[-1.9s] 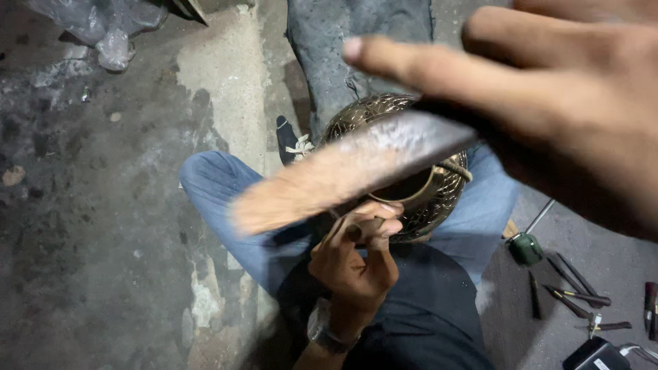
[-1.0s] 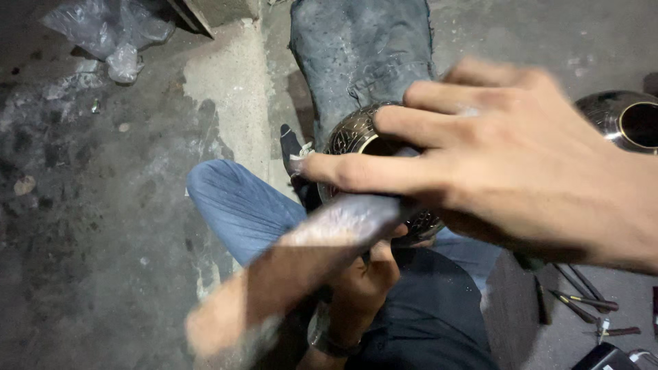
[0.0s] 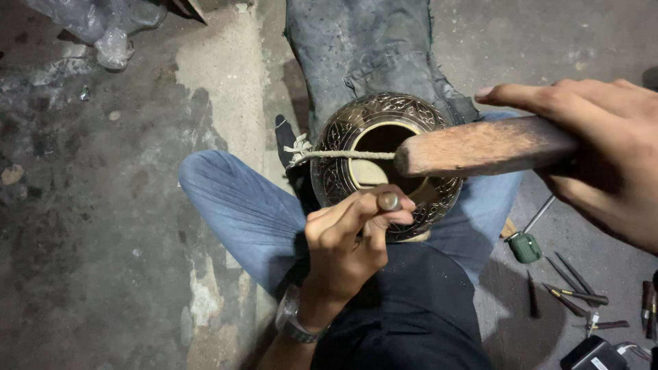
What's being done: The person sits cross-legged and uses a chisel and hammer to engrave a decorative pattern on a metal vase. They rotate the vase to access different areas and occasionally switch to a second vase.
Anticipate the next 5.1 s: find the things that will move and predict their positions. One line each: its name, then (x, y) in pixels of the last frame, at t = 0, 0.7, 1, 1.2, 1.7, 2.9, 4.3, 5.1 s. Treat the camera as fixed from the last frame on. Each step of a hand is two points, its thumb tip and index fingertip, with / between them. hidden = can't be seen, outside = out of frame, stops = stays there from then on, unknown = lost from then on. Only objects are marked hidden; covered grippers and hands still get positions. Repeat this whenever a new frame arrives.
wooden mallet stick: (493, 146) (481, 160) (483, 184) (508, 199) (544, 135) (366, 226) (367, 261) (475, 179)
metal chisel with red band: (389, 202) hidden hidden hidden (381, 199) hidden hidden (307, 237)
left hand: (386, 202)/(395, 202) (399, 210)/(413, 199) (395, 218)/(414, 206) (405, 232)/(422, 196) (374, 199)/(392, 191) (383, 228)/(381, 219) (359, 226)/(362, 218) (329, 230)/(322, 221)
right hand: (551, 173)/(509, 105) (537, 160)/(479, 98) (544, 182)/(491, 113) (549, 193)/(487, 109) (537, 179)/(590, 78) (480, 174)/(380, 156) (447, 166)/(348, 181) (538, 153)/(497, 104)

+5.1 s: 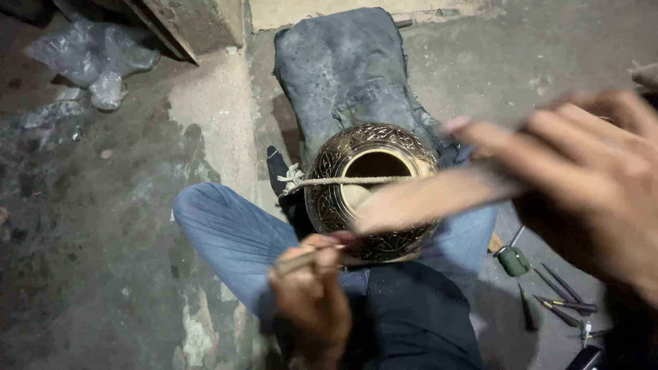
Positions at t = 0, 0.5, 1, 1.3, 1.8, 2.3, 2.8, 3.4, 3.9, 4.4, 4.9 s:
engraved dark brass vase: (373, 191) (373, 191) (373, 191) (373, 191) (373, 191) (373, 191) (372, 192) (462, 199) outside (653, 279) (626, 265)
wooden mallet stick: (452, 193) (512, 171) (477, 249) (517, 239) (504, 136) (436, 253) stops
metal chisel with red band: (306, 259) (274, 216) (282, 221) (277, 219) (260, 177) (276, 216) (278, 213) (371, 213) (364, 232) (365, 229) (340, 237)
knotted rope loop: (368, 180) (370, 178) (373, 229) (375, 207) (371, 111) stops
left hand: (327, 250)/(320, 243) (304, 212)/(293, 203) (290, 216)/(293, 217) (283, 200)/(286, 198) (274, 162)/(269, 163) (286, 214)/(286, 206) (311, 218)/(288, 223) (430, 234)/(388, 232) (383, 227)/(363, 239) (380, 222)/(363, 233) (350, 230)/(339, 242)
right hand: (507, 170)/(467, 130) (447, 197)/(459, 171) (445, 251)/(450, 235) (481, 255)/(481, 213) (472, 155)/(514, 123) (478, 183)/(485, 163) (416, 187)/(447, 126) (551, 201)/(508, 179) outside outside outside

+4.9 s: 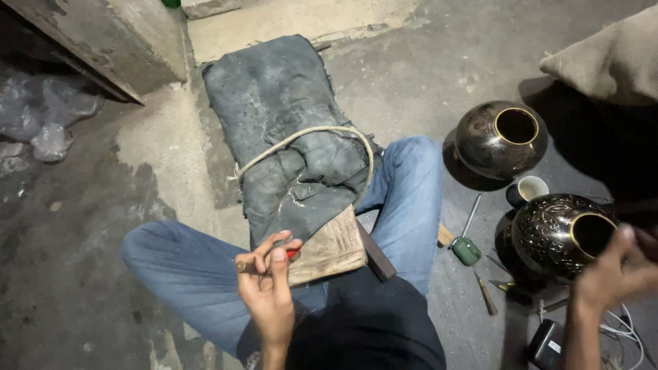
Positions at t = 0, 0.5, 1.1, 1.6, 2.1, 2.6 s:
plain dark brass vase: (501, 140) (499, 141) (504, 122) (371, 201) (288, 228) (293, 228)
metal chisel with red band: (267, 260) (262, 273) (235, 276) (232, 283) (219, 290) (192, 293)
left hand: (277, 252)/(266, 266) (272, 266)/(261, 276) (243, 268)/(233, 281) (251, 280)/(232, 276) (255, 285)/(225, 252) (200, 283)/(189, 276)
right hand: (619, 220)/(657, 227) (524, 135)/(510, 148) (533, 138)/(518, 114) (421, 214)/(410, 187) (327, 214)/(345, 162) (397, 154)/(389, 146)

